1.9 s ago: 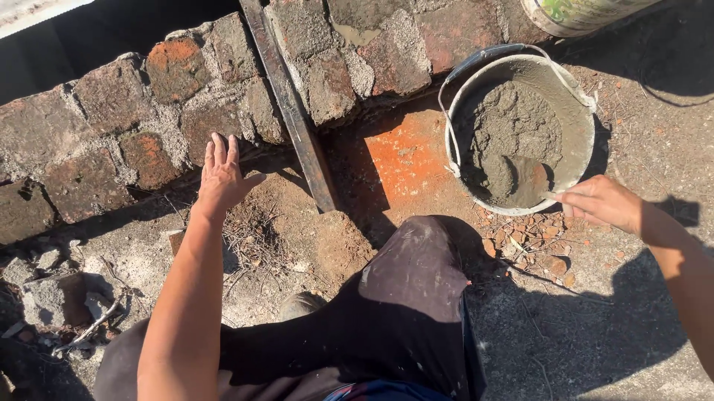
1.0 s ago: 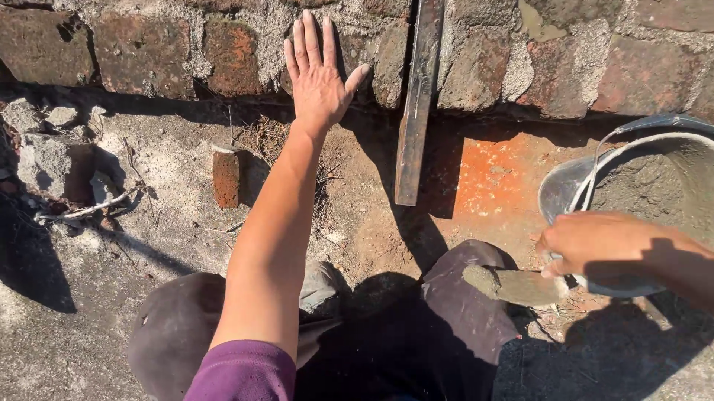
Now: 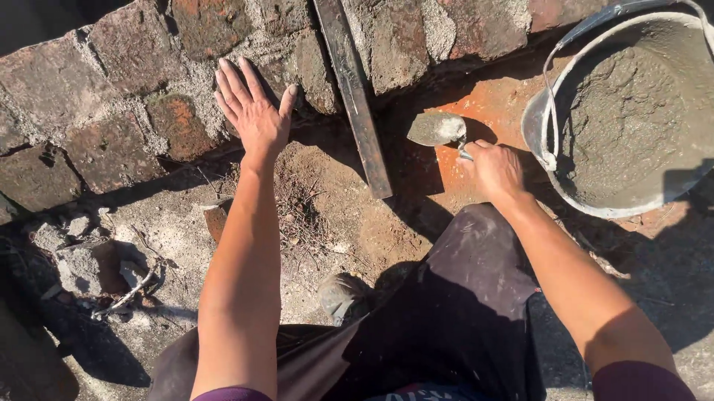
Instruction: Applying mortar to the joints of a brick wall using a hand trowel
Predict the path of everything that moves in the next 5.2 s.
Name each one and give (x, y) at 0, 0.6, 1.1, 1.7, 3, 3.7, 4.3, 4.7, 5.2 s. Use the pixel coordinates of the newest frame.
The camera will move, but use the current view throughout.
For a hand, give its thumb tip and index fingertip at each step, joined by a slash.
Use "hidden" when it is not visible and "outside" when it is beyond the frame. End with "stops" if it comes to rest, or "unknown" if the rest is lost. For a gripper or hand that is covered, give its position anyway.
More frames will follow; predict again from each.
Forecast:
metal hand trowel: (440, 130) (431, 103) (419, 99) (425, 114) (449, 112) (431, 103) (435, 108) (439, 120) (448, 156)
right hand: (458, 163)/(471, 158) (449, 140)/(469, 141) (434, 142)/(450, 131) (445, 154)/(464, 156) (462, 151)/(479, 142) (442, 145)/(461, 142) (445, 150)/(459, 147) (454, 159)/(468, 140) (464, 196)/(478, 194)

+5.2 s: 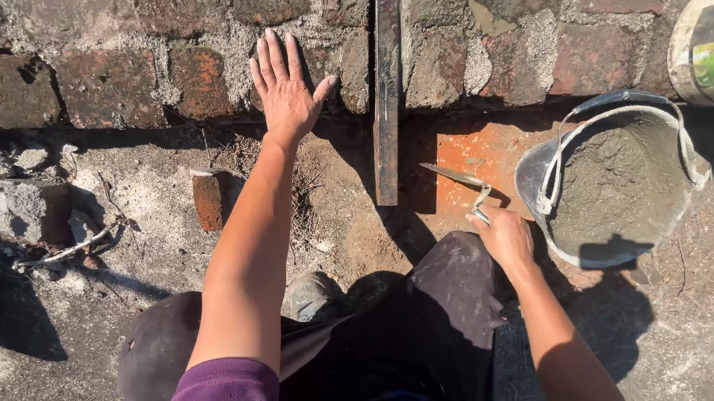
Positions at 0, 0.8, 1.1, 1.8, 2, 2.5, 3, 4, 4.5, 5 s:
metal hand trowel: (460, 178) (448, 139) (436, 151) (464, 152) (473, 170) (448, 190) (449, 174) (494, 146) (624, 211) (610, 234)
right hand: (468, 218)/(480, 219) (436, 173)/(449, 186) (418, 183)/(424, 178) (450, 180)/(458, 194) (462, 201)/(471, 216) (462, 218)/(469, 213) (464, 204)/(469, 195) (498, 197)/(508, 185) (624, 254)/(650, 273) (611, 262)/(612, 276)

